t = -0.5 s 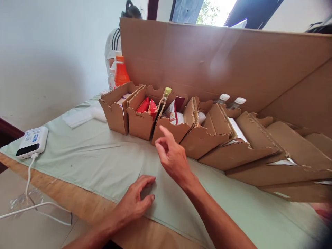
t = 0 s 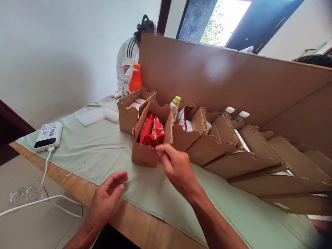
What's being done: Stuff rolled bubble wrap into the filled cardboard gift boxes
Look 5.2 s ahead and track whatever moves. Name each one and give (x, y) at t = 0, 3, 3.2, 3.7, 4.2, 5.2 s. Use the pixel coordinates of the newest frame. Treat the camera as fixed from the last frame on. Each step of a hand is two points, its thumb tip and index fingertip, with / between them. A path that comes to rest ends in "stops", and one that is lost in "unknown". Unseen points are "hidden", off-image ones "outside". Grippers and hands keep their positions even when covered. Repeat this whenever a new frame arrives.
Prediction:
cardboard box with red snack bags: (150, 137) (205, 165) stops
narrow bubble wrap strip: (110, 114) (156, 197) (170, 215) (172, 220) (181, 248) (184, 215)
left hand: (126, 183)/(126, 176) (143, 186)/(147, 186) (157, 195)/(166, 199) (170, 223)/(170, 209) (166, 232)/(171, 227) (169, 199)/(167, 193)
right hand: (163, 152)/(156, 154) (210, 235)/(210, 215) (182, 233)/(187, 207) outside/(204, 229) (207, 237)/(199, 226) (210, 233)/(204, 219)

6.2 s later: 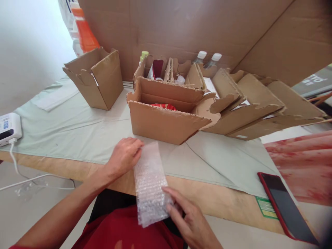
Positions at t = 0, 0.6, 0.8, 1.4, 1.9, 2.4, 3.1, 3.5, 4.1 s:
cardboard box with red snack bags: (169, 113) (169, 113) (169, 113) (169, 113) (169, 113) (169, 113) (169, 113) (172, 108) (167, 105)
narrow bubble wrap strip: (150, 183) (151, 169) (151, 165) (149, 162) (149, 159) (148, 160) (155, 171) (230, 106) (185, 114)
left hand: (139, 149)/(144, 149) (130, 193)/(142, 178) (135, 174)/(141, 164) (137, 182)/(145, 171) (139, 169)/(142, 159) (135, 162)/(138, 154) (146, 166)/(143, 142) (147, 114)/(157, 105) (143, 118)/(151, 105)
right hand: (168, 200)/(160, 188) (167, 195)/(159, 186) (170, 196)/(169, 180) (160, 181)/(153, 179) (158, 173)/(151, 169) (156, 168)/(150, 163) (163, 175)/(159, 175) (230, 100)/(225, 101) (184, 107)/(186, 110)

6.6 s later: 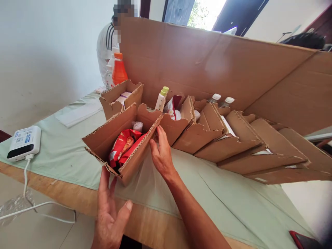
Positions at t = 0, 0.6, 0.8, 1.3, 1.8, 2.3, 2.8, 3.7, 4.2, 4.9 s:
cardboard box with red snack bags: (126, 142) (146, 119) (147, 112) stops
cardboard box with white and purple packs: (120, 99) (120, 99) (120, 99) (120, 99) (111, 120) (148, 169) (186, 155) (193, 149) (190, 151) (190, 151)
large bubble wrap sheet: hidden hidden hidden hidden (109, 102) (109, 102) (109, 102) (109, 102) (109, 102) (101, 105)
left hand: (128, 195)/(106, 170) (154, 152)/(141, 131) (154, 147)/(145, 131) (125, 168)/(129, 159) (90, 157)/(85, 150) (110, 178)/(110, 168) (153, 157)/(150, 147) (115, 125)/(110, 112) (119, 117)/(117, 111) (103, 111)/(99, 98)
right hand: (151, 139)/(155, 124) (157, 145)/(155, 140) (156, 145)/(154, 141) (130, 126)/(129, 113) (119, 135)/(120, 141) (206, 181)/(202, 158) (198, 176)/(199, 165) (196, 177)/(196, 174) unknown

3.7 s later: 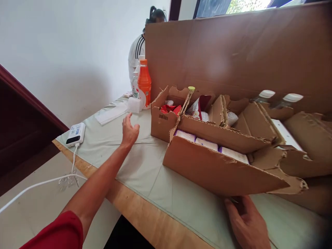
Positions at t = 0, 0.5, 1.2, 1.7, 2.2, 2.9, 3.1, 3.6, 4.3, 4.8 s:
large bubble wrap sheet: (135, 105) (135, 105) (126, 108) (137, 176) (140, 227) (185, 230) (179, 225) (182, 226) (186, 229) (189, 230)
left hand: (136, 126)/(133, 115) (141, 119)/(140, 114) (127, 113)/(124, 102) (125, 175)/(131, 171) unknown

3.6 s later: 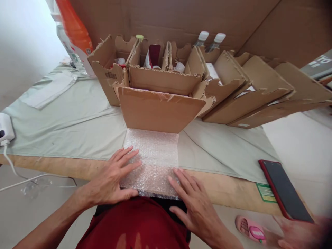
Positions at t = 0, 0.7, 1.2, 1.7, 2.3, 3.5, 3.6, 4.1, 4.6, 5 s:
cardboard box with white and purple packs: (161, 101) (161, 101) (161, 101) (161, 101) (161, 101) (163, 99) (164, 102) (167, 104) (166, 105) (177, 106)
large bubble wrap sheet: (151, 163) (153, 163) (155, 162) (193, 60) (161, 78) (171, 72) stops
left hand: (135, 186)/(143, 163) (130, 156)/(133, 153) (129, 158)/(130, 158) (116, 75)/(118, 59) (137, 74)/(139, 70) (130, 104)/(122, 89) (137, 106)/(131, 94) (143, 76)/(142, 80) (128, 80)/(125, 71) (150, 120)/(142, 108)
right hand: (178, 196)/(171, 177) (178, 161)/(176, 162) (176, 162)/(175, 161) (244, 83)/(252, 69) (199, 93)/(197, 93) (191, 113)/(195, 104) (184, 112)/(189, 103) (184, 117)/(189, 108) (187, 125)/(196, 111) (188, 129)/(195, 122)

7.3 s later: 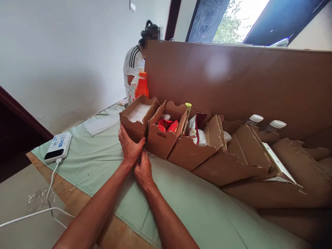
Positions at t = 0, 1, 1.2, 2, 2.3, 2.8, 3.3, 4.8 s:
cardboard box with white and purple packs: (139, 119) (130, 120) stops
small bubble wrap piece: hidden hidden hidden outside outside outside hidden (183, 218)
left hand: (143, 138)/(122, 123) (136, 178)/(133, 168) (162, 209)/(160, 190) outside outside outside outside (173, 197)/(172, 177)

